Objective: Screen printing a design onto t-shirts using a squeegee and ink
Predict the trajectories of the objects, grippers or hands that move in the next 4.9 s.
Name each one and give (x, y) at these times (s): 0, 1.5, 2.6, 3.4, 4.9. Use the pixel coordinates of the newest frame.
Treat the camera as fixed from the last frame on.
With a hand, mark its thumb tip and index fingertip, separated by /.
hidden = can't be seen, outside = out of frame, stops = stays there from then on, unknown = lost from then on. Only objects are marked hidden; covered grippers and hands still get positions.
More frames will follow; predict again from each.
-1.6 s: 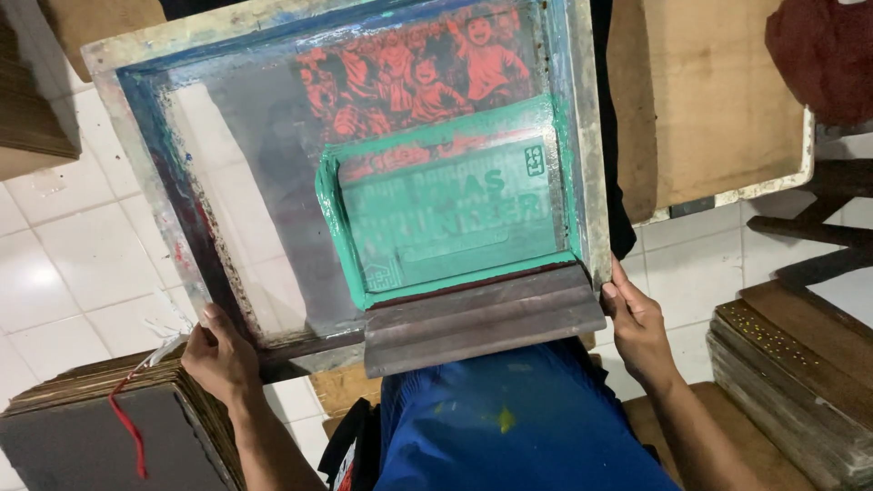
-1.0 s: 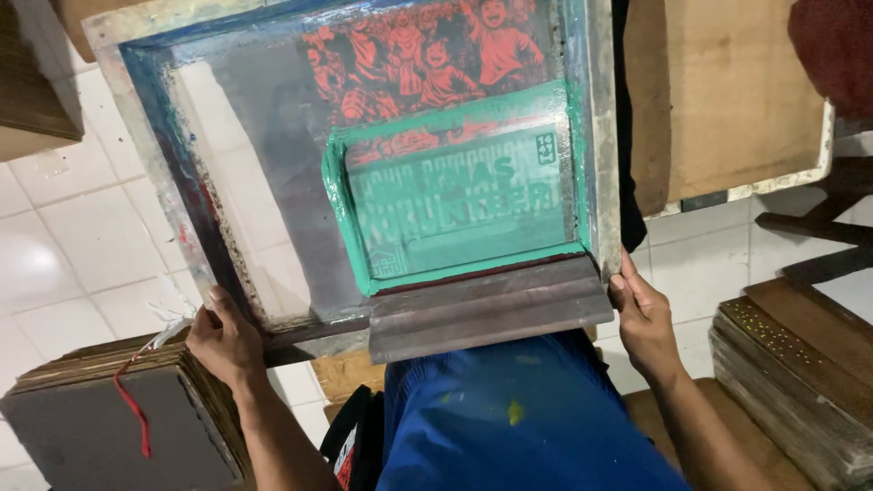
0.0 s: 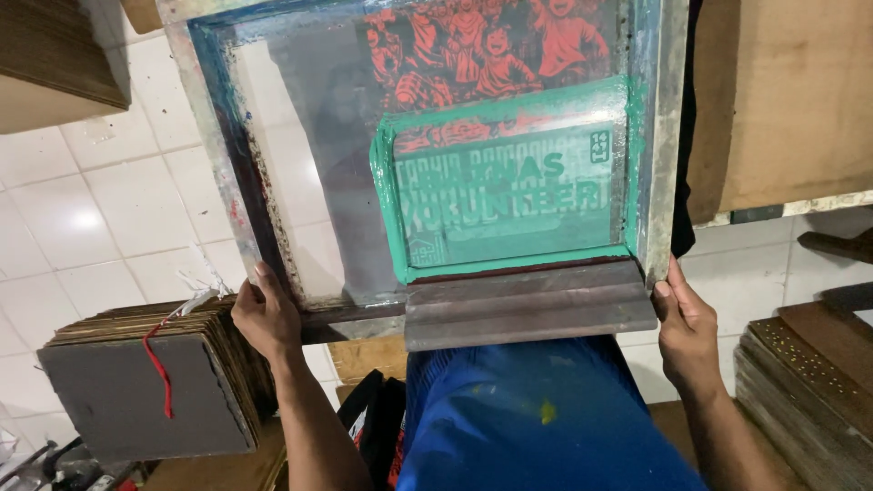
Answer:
screen printing frame with green ink: (434, 154) (423, 156) (426, 148) (439, 142) (414, 149)
left hand: (258, 265)/(271, 308) (260, 268)/(276, 304) (255, 312)/(246, 323) (373, 312)/(378, 340) (390, 311)/(384, 329)
right hand: (658, 284)/(668, 251) (674, 277)/(676, 244) (671, 135)/(680, 98) (670, 134)/(682, 96) (663, 132)/(668, 93)

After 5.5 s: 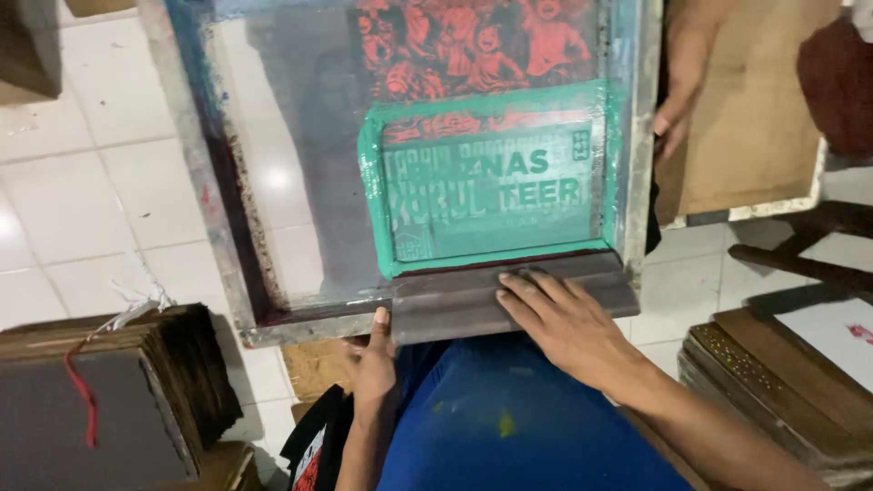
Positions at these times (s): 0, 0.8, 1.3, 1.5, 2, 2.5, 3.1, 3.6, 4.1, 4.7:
screen printing frame with green ink: (415, 143) (434, 144) (416, 143) (419, 145) (405, 151) (427, 152) (436, 142) (430, 137) (424, 137) (421, 132)
brown wooden squeegee: (513, 297) (526, 285) (514, 78) (513, 152) (515, 158) (525, 219) (525, 220) (522, 292) (518, 298) (512, 311)
left hand: (380, 309)/(373, 309) (395, 314)/(364, 307) (380, 312)/(377, 327) (381, 311)/(371, 306) (383, 312)/(368, 309) (386, 314)/(366, 310) (392, 313)/(360, 307) (390, 308)/(364, 302) (255, 278)/(203, 275) (241, 261)/(250, 287)
right hand: (531, 315)/(501, 291) (514, 292)/(506, 277) (504, 99)/(509, 75) (510, 140)/(493, 135) (519, 167)/(501, 144) (529, 222)/(503, 210) (516, 220)/(500, 213) (512, 293)/(499, 287) (634, 261)/(638, 263) (678, 252)/(673, 265)

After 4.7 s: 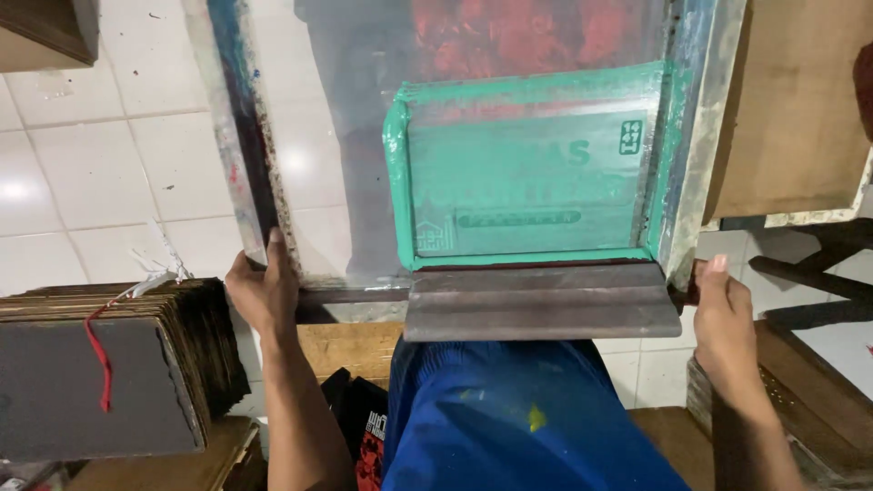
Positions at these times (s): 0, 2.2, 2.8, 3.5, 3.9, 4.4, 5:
screen printing frame with green ink: (467, 116) outside (319, 420) (462, 114) (519, 103) (504, 96) (513, 93)
brown wooden squeegee: (542, 303) outside (528, 459) (570, 281) (596, 267) stops
right hand: (722, 254)/(710, 270) (589, 356)/(610, 370) (611, 318)/(628, 339) (724, 234)/(691, 246) (749, 241)/(738, 213) (738, 237)/(736, 208) (736, 239)/(736, 210)

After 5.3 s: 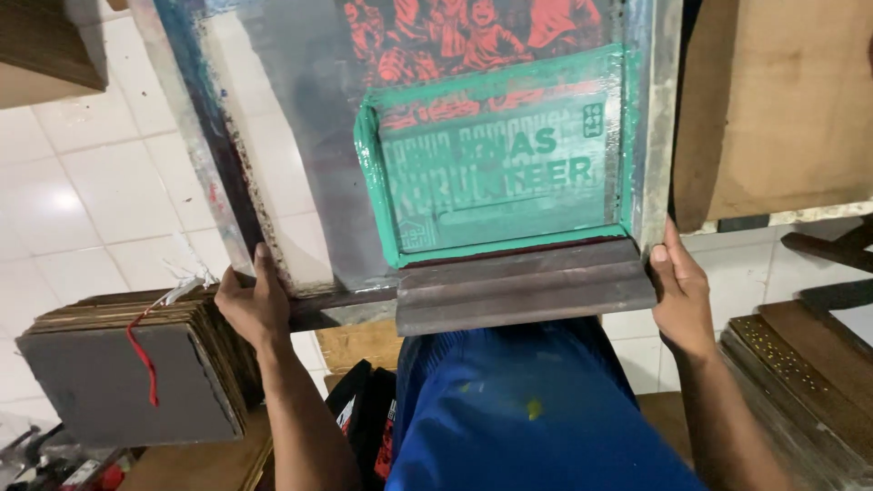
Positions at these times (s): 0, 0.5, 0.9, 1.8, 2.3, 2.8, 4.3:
left hand: (260, 247)/(256, 294) (261, 252)/(238, 275) (264, 254)/(257, 281) (267, 254)/(262, 277) (269, 253)/(266, 292) (271, 252)/(270, 287) (351, 302)/(361, 318)
right hand: (658, 248)/(667, 216) (657, 247)/(669, 217) (657, 246)/(671, 217) (658, 249)/(669, 219) (685, 176)/(688, 146) (672, 134)/(679, 91) (672, 132)/(684, 92)

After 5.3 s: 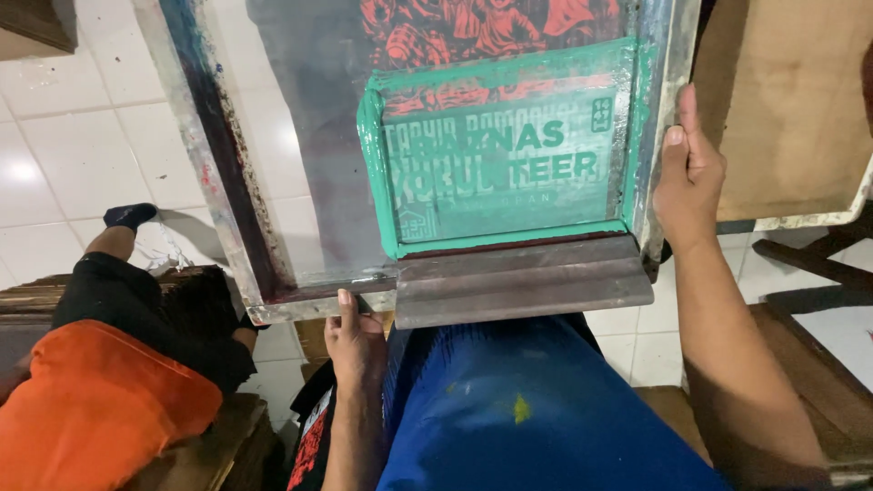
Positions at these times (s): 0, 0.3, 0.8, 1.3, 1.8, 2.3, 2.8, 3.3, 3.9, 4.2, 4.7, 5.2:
screen printing frame with green ink: (430, 117) (426, 120) (428, 117) (431, 118) (431, 117) (405, 118) (402, 118) (404, 119) (402, 116) (401, 116) (410, 120) (414, 115)
left hand: (339, 295)/(349, 304) (341, 294)/(349, 305) (343, 294)/(356, 325) (350, 294)/(356, 300) (359, 294)/(359, 295) (372, 293)/(371, 301) (371, 294)/(366, 288) (373, 292)/(374, 283) (371, 294)/(372, 285) (372, 294)/(370, 282) (373, 293)/(367, 283) (374, 292)/(359, 278)

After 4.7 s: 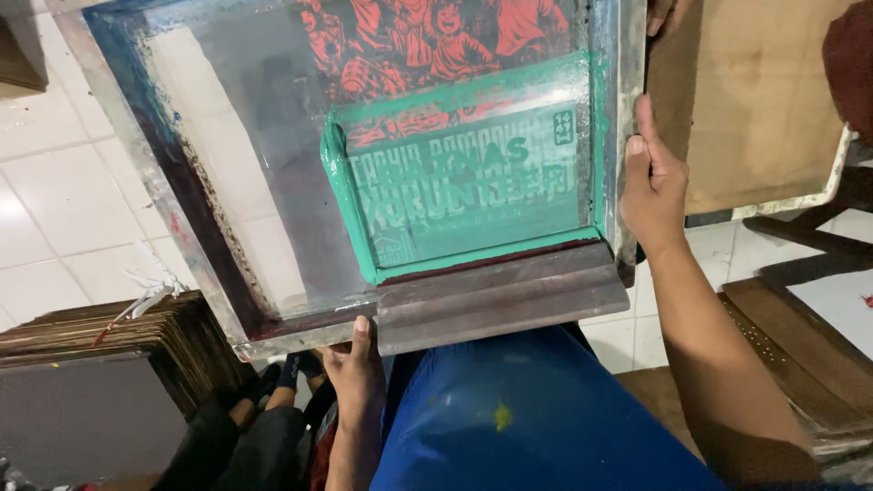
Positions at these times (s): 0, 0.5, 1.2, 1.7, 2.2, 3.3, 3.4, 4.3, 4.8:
screen printing frame with green ink: (377, 147) (380, 142) (379, 145) (370, 146) (395, 141) (401, 132) (400, 141) (381, 147) (394, 134)
brown wooden squeegee: (501, 299) (501, 299) (501, 299) (501, 299) (496, 305) (512, 258) (505, 214) (483, 124) (513, 254)
left hand: (359, 319)/(352, 308) (359, 319)/(344, 304) (359, 318)/(354, 304) (361, 316)/(361, 335) (371, 311)/(352, 308) (373, 322)/(361, 319) (369, 320)/(352, 316) (371, 313)/(355, 308) (374, 313)/(352, 308)
right hand: (636, 142)/(645, 101) (636, 142)/(646, 102) (635, 142)/(645, 102) (633, 142)/(641, 100) (508, 317)/(504, 259) (499, 269)/(489, 252) (491, 225)/(485, 209) (485, 139)/(465, 120) (502, 261)/(483, 250)

